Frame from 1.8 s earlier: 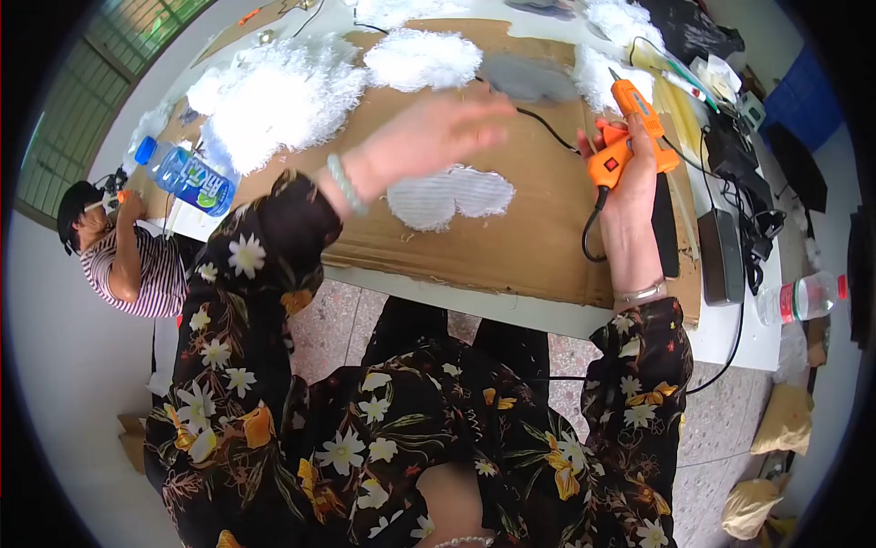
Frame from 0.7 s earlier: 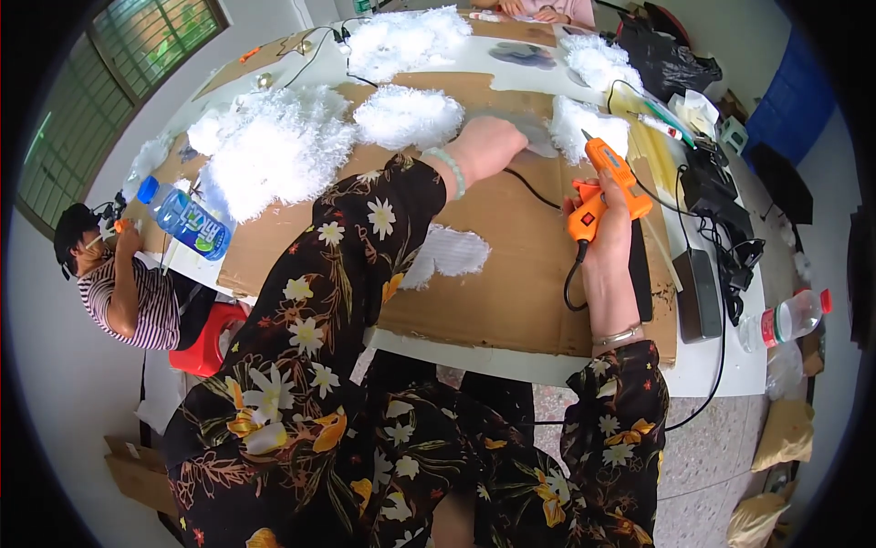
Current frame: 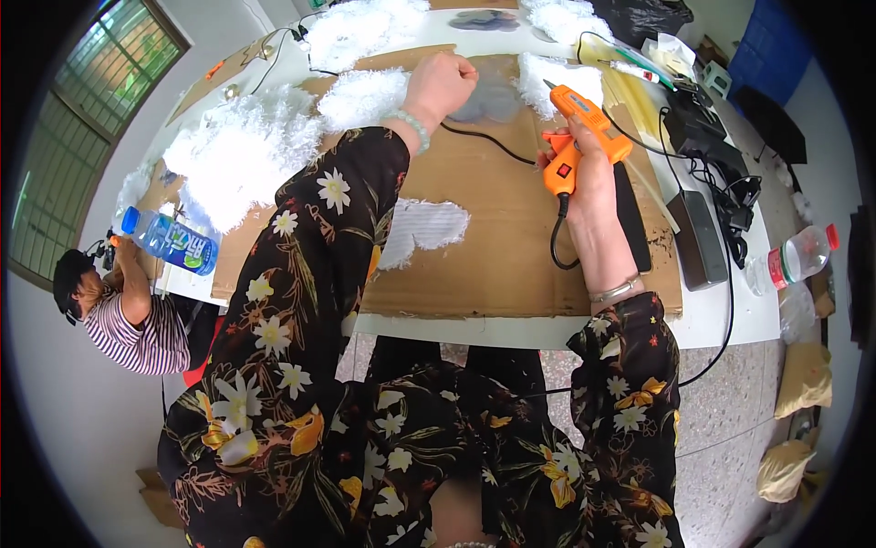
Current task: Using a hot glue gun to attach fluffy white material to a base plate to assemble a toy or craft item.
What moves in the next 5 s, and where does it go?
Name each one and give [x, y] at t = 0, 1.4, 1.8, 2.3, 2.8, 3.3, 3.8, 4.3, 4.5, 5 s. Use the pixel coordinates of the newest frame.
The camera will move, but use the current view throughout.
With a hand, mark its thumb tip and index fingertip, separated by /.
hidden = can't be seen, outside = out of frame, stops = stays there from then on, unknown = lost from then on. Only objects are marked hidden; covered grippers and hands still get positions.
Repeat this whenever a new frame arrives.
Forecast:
orange hot glue gun: [583, 127] [582, 134] [575, 124] [571, 131] [521, 149] [502, 155] [476, 167] [479, 168] [474, 166] [471, 167]
fluffy white fabric piece: [422, 229] [422, 229] [422, 229] [430, 222] [431, 219] [433, 218] [423, 217] [409, 225] [407, 224] [398, 222]
translucent plastic base plate: [483, 96] hidden [359, 172] [428, 224] [429, 221] [432, 219] [421, 218] [401, 225] [400, 224] [389, 223]
left hand: [467, 76]/[470, 76] [411, 62]/[424, 48] [342, 171]/[342, 155] [396, 241]/[403, 232] [399, 240]/[404, 232] [404, 245]/[411, 232] [406, 255]/[404, 241] [388, 292]/[382, 251] [387, 295]/[381, 252] [374, 300]/[367, 255]
right hand: [576, 118]/[563, 125] [573, 123]/[564, 119] [567, 118]/[557, 118] [564, 123]/[552, 133] [511, 144]/[496, 157] [500, 155]/[485, 167] [472, 173]/[463, 187] [482, 173]/[473, 191] [477, 174]/[467, 188] [472, 173]/[459, 182]

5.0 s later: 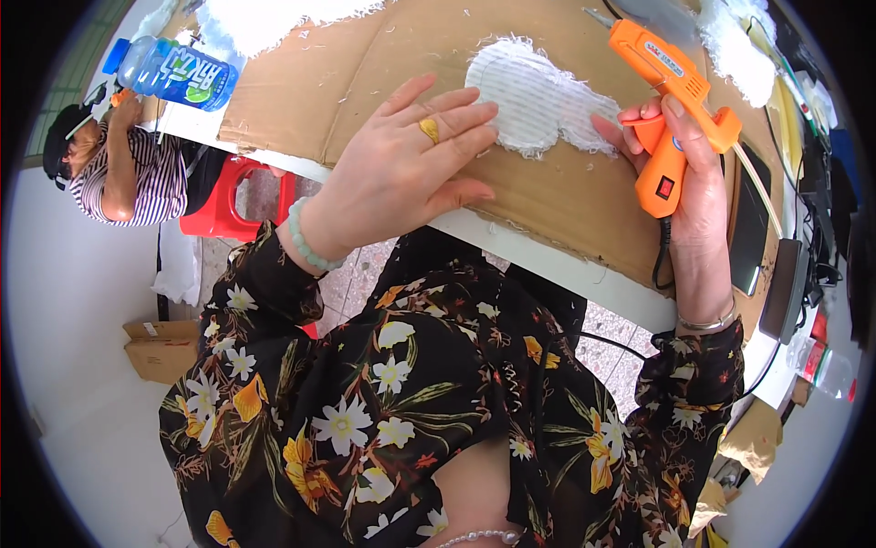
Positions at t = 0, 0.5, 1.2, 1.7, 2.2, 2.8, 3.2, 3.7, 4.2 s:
orange hot glue gun: [672, 93] [690, 94] [683, 153] [646, 132] [630, 116] [617, 99] [604, 102] [624, 109] [634, 101]
fluffy white fabric piece: [538, 99] [535, 99] [546, 106] [542, 108] [539, 107] [547, 116] [553, 123] [553, 122] [559, 118]
translucent plastic base plate: [538, 99] [535, 99] [546, 105] [541, 108] [538, 107] [543, 114] [550, 121] [551, 119] [558, 118]
left hand: [478, 190]/[492, 129] [481, 203]/[505, 138] [505, 212]/[528, 149] [505, 210]/[527, 147] [501, 217]/[533, 151] [517, 220]/[536, 156] [510, 225]/[544, 163] [521, 220]/[541, 162] [524, 218]/[542, 159]
right hand: [675, 104]/[643, 96] [694, 119]/[659, 116] [668, 183]/[666, 167] [630, 165]/[631, 141] [615, 145]/[625, 134] [599, 130]/[625, 128] [592, 131]/[602, 115] [612, 139]/[628, 128] [625, 131]/[637, 124]

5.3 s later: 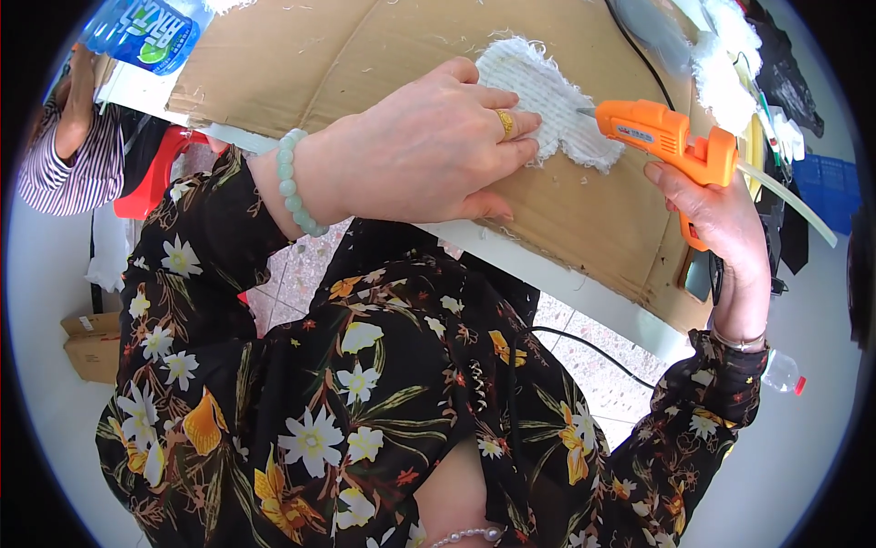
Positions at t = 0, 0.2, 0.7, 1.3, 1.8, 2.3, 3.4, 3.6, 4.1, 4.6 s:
orange hot glue gun: [664, 141] [674, 152] [689, 164] [691, 163] [690, 164] [683, 155] [681, 156] [680, 158] [661, 138] [666, 139]
left hand: [494, 204]/[520, 149] [481, 208]/[526, 149] [497, 203]/[520, 146] [498, 204]/[526, 147] [499, 205]/[526, 147] [484, 208]/[530, 150] [495, 208]/[527, 152] [506, 205]/[522, 151] [498, 213]/[534, 157] [501, 212]/[538, 156]
right hand: [652, 171]/[655, 152] [663, 182]/[668, 168] [677, 192]/[683, 182] [682, 194]/[683, 180] [678, 193]/[684, 185] [672, 188]/[677, 173] [669, 191]/[672, 176] [674, 193]/[672, 175] [650, 174]/[654, 154] [659, 175]/[660, 153]

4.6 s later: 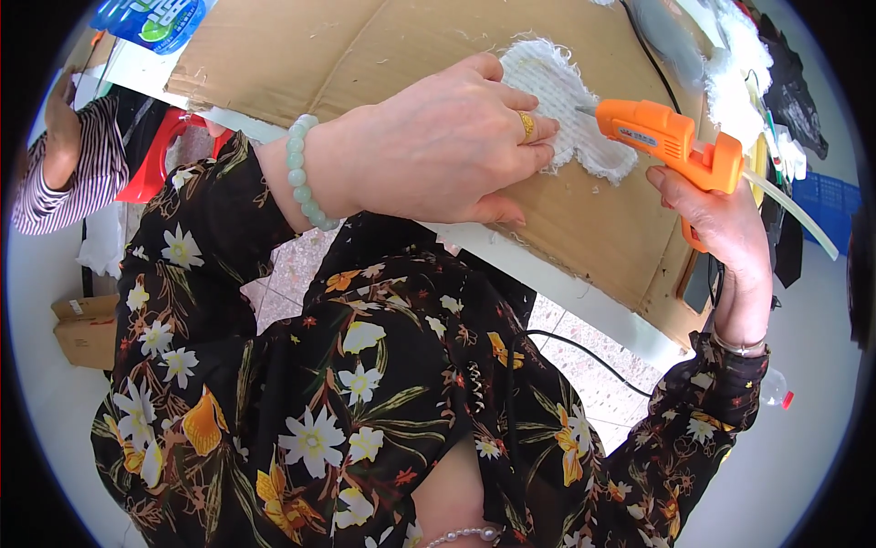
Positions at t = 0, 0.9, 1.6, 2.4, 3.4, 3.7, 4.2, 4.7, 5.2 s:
orange hot glue gun: [668, 142] [705, 134] [676, 142] [676, 141] [693, 163] [693, 164] [692, 165] [703, 202] [678, 145]
fluffy white fabric piece: [564, 112] [585, 97] [568, 114] [559, 112] [571, 127] [571, 128] [572, 136] [570, 102] [554, 93]
translucent plastic base plate: [564, 112] [585, 97] [568, 114] [559, 112] [571, 127] [571, 128] [572, 136] [570, 102] [554, 93]
left hand: [497, 210]/[538, 153] [512, 187]/[546, 133] [538, 88]/[537, 77] [554, 52]/[576, 40] [591, 96]/[601, 85] [594, 94]/[605, 84] [598, 117]/[612, 103] [568, 67]/[613, 73] [559, 51]/[597, 53]
right hand: [660, 178]/[661, 157] [710, 131]/[670, 126] [676, 141]/[645, 136] [674, 136]/[645, 133] [698, 156]/[669, 142] [694, 156]/[667, 144] [692, 156]/[674, 133] [685, 216]/[668, 203] [660, 156]/[650, 140]

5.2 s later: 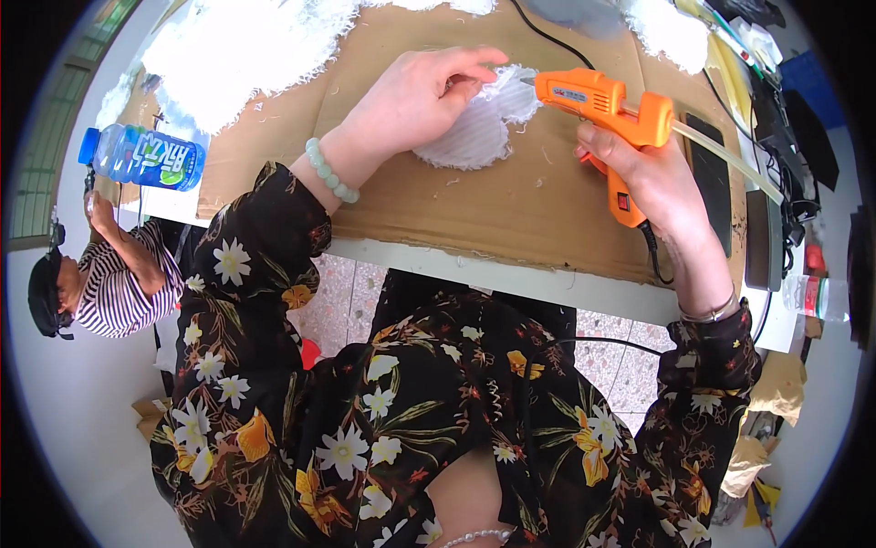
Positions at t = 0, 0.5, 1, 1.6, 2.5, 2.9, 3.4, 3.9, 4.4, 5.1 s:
orange hot glue gun: [606, 107] [596, 93] [601, 88] [604, 88] [601, 81] [608, 103] [609, 105] [596, 110] [647, 76] [553, 12]
fluffy white fabric piece: [480, 121] [490, 122] [495, 117] [503, 116] [509, 111] [504, 108] [507, 107] [500, 109] [472, 99] [509, 79]
translucent plastic base plate: [480, 121] [490, 122] hidden hidden hidden hidden hidden hidden [472, 99] hidden
left hand: [466, 83]/[498, 65] [479, 88]/[508, 66] [493, 110]/[507, 80] [496, 115]/[501, 104] [495, 113]/[494, 109] [490, 111]/[486, 109] [495, 112]/[493, 108] [494, 111]/[492, 96] [489, 53]/[496, 47] [518, 145]/[507, 109]
right hand: [590, 128]/[582, 117] [575, 113]/[570, 104] [579, 106]/[582, 110] [584, 110]/[592, 109] [584, 105]/[590, 99] [594, 126]/[595, 122] [594, 126]/[597, 121] [583, 135]/[583, 126] [637, 57]/[623, 83] [518, 31]/[527, 30]

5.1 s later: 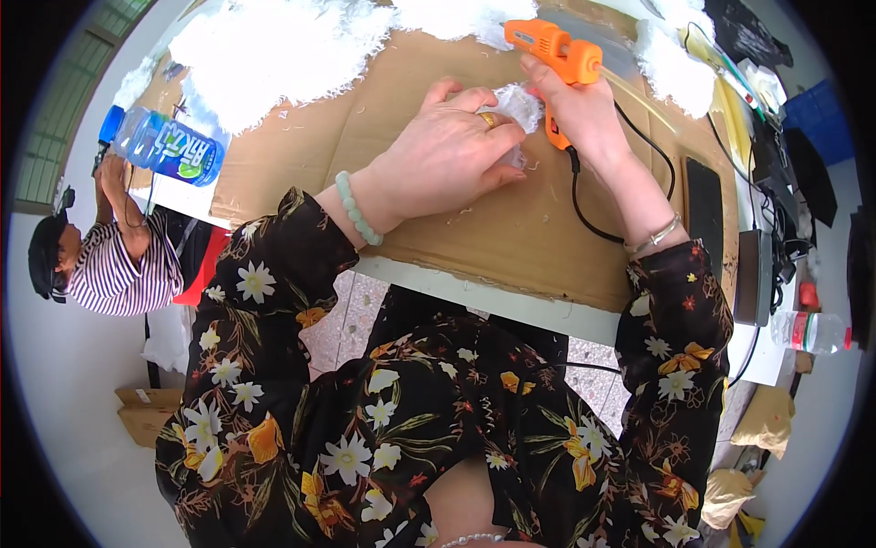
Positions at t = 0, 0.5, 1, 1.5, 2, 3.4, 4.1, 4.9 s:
orange hot glue gun: [554, 58] [536, 55] [552, 71] [567, 68] [562, 72] [598, 155] [579, 168] [564, 166]
fluffy white fabric piece: [512, 116] [499, 115] [499, 114] [498, 117] [497, 118] [477, 150] [480, 145] [470, 150]
left hand: [516, 175]/[509, 143] [504, 170]/[496, 139] [503, 171]/[499, 137] [503, 172]/[501, 139] [497, 166]/[496, 140] [451, 178]/[453, 171] [462, 183]/[464, 178] [453, 218]/[470, 185]
right hand: [523, 73]/[531, 73] [514, 60]/[517, 60] [528, 77]/[531, 72] [542, 74]/[545, 68] [538, 83]/[542, 81] [595, 180]/[596, 178] [572, 203]/[583, 180] [561, 197]/[563, 172]

